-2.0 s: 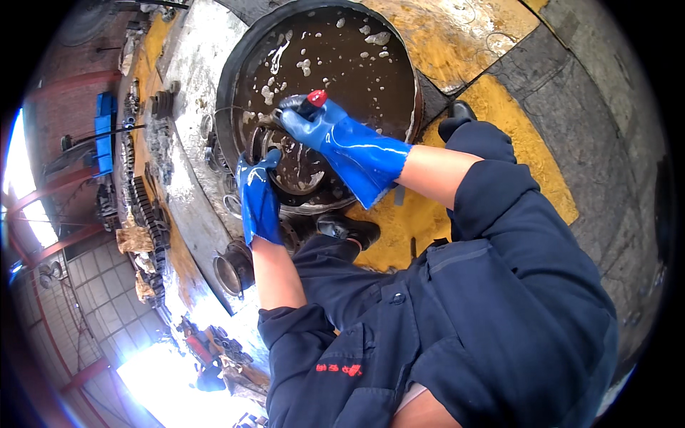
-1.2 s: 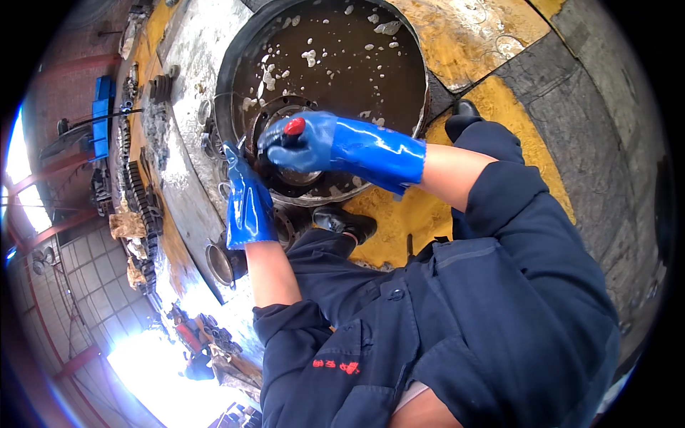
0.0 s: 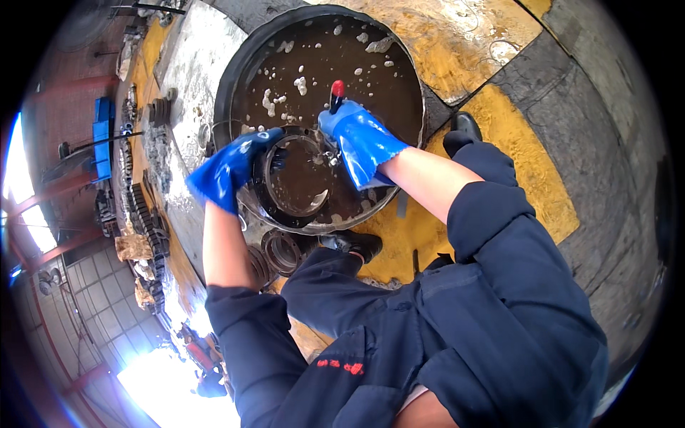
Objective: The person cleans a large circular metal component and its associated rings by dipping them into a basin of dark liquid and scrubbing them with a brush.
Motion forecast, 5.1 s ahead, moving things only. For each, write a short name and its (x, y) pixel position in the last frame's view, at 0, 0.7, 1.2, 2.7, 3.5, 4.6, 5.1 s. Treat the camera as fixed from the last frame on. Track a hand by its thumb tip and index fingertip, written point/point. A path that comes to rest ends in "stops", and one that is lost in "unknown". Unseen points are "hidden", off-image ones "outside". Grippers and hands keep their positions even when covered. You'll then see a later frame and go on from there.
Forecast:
round metal flange housing: (295, 173) (290, 175) (310, 168) (308, 171) (290, 170) (297, 168) (290, 168)
paintbrush with red-tipped black handle: (334, 120) (294, 100) (330, 83) (344, 103) (287, 92) (326, 99) (295, 122)
left hand: (268, 125)/(271, 130) (285, 182)/(274, 159) (299, 168)/(281, 145) (307, 151)/(304, 140) (288, 194)/(279, 172) (285, 184)/(273, 164) (273, 182)/(265, 168)
right hand: (324, 115)/(326, 128) (279, 107)/(294, 117) (316, 81)/(320, 93) (335, 98)/(344, 104) (274, 92)/(286, 108) (312, 104)/(320, 114) (281, 132)/(282, 123)

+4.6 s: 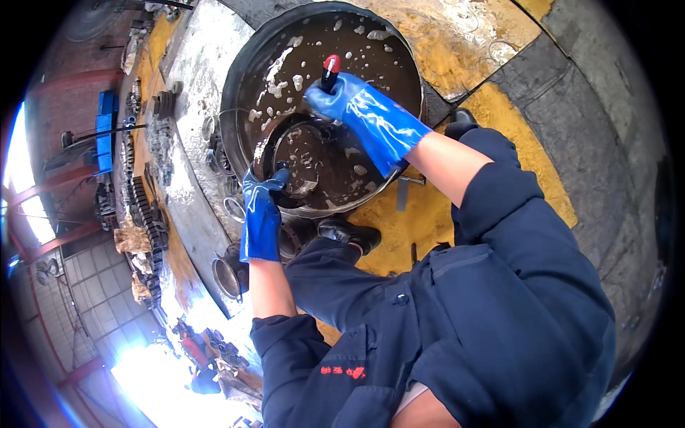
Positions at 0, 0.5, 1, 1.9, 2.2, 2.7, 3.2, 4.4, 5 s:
paintbrush with red-tipped black handle: (325, 91) (296, 112) (299, 115) (293, 162) (309, 113) (320, 98) (344, 99) (291, 93) (336, 127)
left hand: (285, 172)/(275, 154) (274, 172)/(266, 159) (274, 182)/(266, 157) (250, 154)/(270, 145) (246, 160)/(270, 153) (241, 164)/(267, 157) (291, 128)/(282, 120) (294, 168)/(281, 154) (269, 159)/(272, 158)
right hand: (312, 96)/(320, 106) (283, 121)/(284, 113) (286, 121)/(286, 113) (280, 162)/(267, 162) (296, 112)/(293, 104) (307, 107)/(310, 117) (332, 107)/(338, 117) (287, 98)/(301, 108) (343, 133)/(345, 125)

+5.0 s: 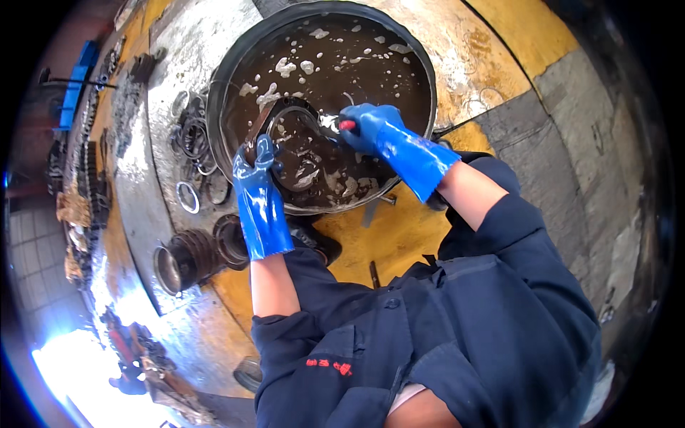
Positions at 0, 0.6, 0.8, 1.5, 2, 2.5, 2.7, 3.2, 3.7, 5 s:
round metal flange housing: (287, 142) (283, 151) (285, 150) (287, 148) (286, 150) (290, 147) (289, 147) (290, 144) (298, 147) (294, 157)
paintbrush with red-tipped black handle: (338, 125) (308, 137) (320, 133) (307, 146) (308, 162) (314, 159) (309, 135) (320, 161) (330, 134) (304, 167)
left hand: (266, 138)/(265, 139) (256, 136)/(262, 133) (257, 136)/(258, 134) (261, 138)/(257, 136) (262, 136)/(253, 136) (264, 136)/(255, 135) (260, 138)/(247, 139) (271, 156)/(268, 152) (275, 132)/(271, 139) (288, 118)/(286, 130)
right hand: (345, 132)/(347, 126) (307, 137)/(302, 122) (309, 145)/(319, 138) (304, 164)/(311, 154) (304, 151)/(278, 145) (308, 172)/(309, 163) (288, 150)/(290, 151) (318, 162)/(312, 152) (319, 155)/(316, 159) (306, 168)/(309, 163)

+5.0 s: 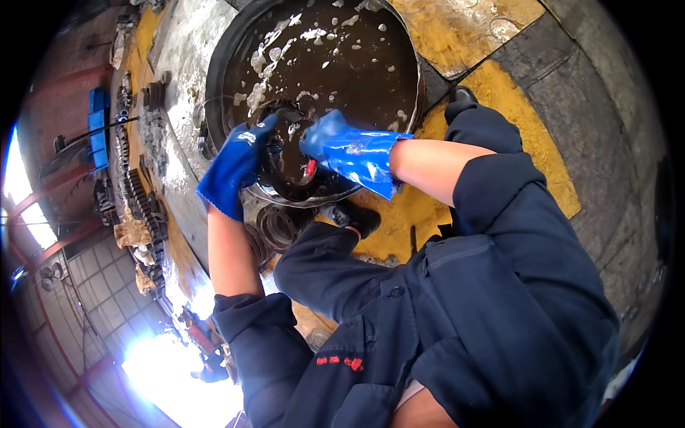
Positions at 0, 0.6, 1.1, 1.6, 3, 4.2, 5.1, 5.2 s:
round metal flange housing: (291, 153) (293, 157) (295, 149) (282, 136) (293, 164) (285, 146) stops
paintbrush with red-tipped black handle: (310, 155) (300, 126) (318, 94) (315, 68) (252, 144) (288, 166) (297, 169) (324, 149)
left hand: (273, 119)/(277, 129) (270, 113)/(278, 122) (281, 132)/(282, 135) (266, 164)/(266, 162) (232, 174)/(251, 154) (231, 162)/(259, 143) (244, 158)/(263, 142) (244, 161)/(261, 144)
right hand: (312, 156)/(315, 149) (305, 139)/(310, 132) (322, 118)/(328, 107) (316, 83)/(321, 78) (244, 166)/(244, 162) (278, 179)/(283, 179) (286, 175)/(296, 190) (316, 160)/(330, 163)

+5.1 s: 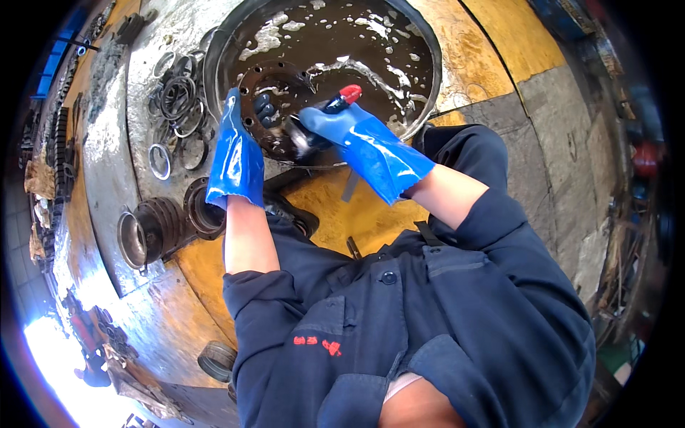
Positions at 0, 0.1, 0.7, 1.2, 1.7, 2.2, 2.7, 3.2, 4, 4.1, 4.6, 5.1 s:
paintbrush with red-tipped black handle: (322, 114) (327, 119) (291, 92) (320, 55) (344, 89) (311, 94) (302, 82) (333, 106) (299, 110) (302, 123) (357, 90) (301, 100)
left hand: (229, 101)/(249, 97) (227, 104)/(246, 99) (228, 115)/(238, 104) (243, 127)/(241, 108) (246, 117)/(240, 92) (245, 128)/(241, 96) (246, 135)/(238, 106) (242, 111)/(238, 93) (232, 113)/(239, 102) (230, 115)/(238, 103) (233, 100)/(245, 96) (238, 119)/(234, 105)
right hand: (309, 116)/(307, 138) (317, 125)/(324, 135) (278, 89)/(276, 98) (316, 51)/(317, 63) (328, 87)/(330, 103) (309, 93)/(301, 84) (297, 82)/(279, 77) (322, 113)/(327, 118) (277, 121)/(264, 120) (289, 131)/(276, 129) (350, 95)/(347, 94) (299, 87)/(293, 93)

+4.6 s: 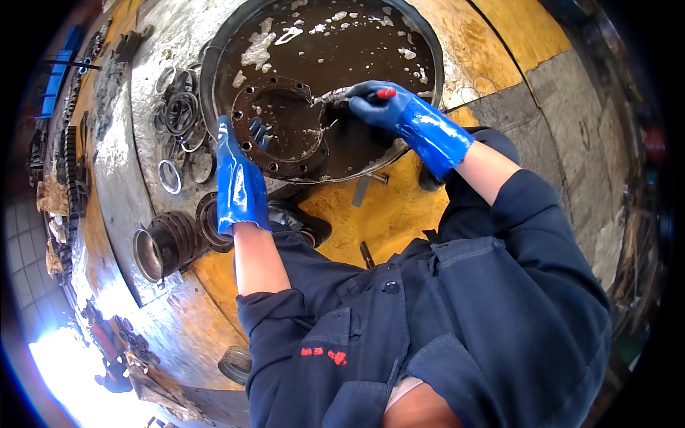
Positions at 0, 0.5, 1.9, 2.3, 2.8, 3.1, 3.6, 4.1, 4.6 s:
paintbrush with red-tipped black handle: (359, 97) (302, 111) (322, 80) (302, 100) (303, 55) (346, 81) (280, 93) (343, 121) (314, 41)
left hand: (229, 123)/(243, 113) (237, 139)/(233, 123) (244, 145)/(230, 126) (235, 132)/(225, 118) (242, 152)/(231, 138) (248, 138)/(239, 126) (248, 134)/(241, 125) (252, 116)/(255, 110) (265, 110)/(273, 108)
right hand: (352, 103)/(349, 102) (299, 98)/(293, 105) (316, 90)/(312, 84) (288, 109)/(283, 114) (296, 53)/(299, 66) (339, 79)/(343, 94) (271, 90)/(280, 110) (328, 125)/(337, 137) (314, 39)/(304, 51)

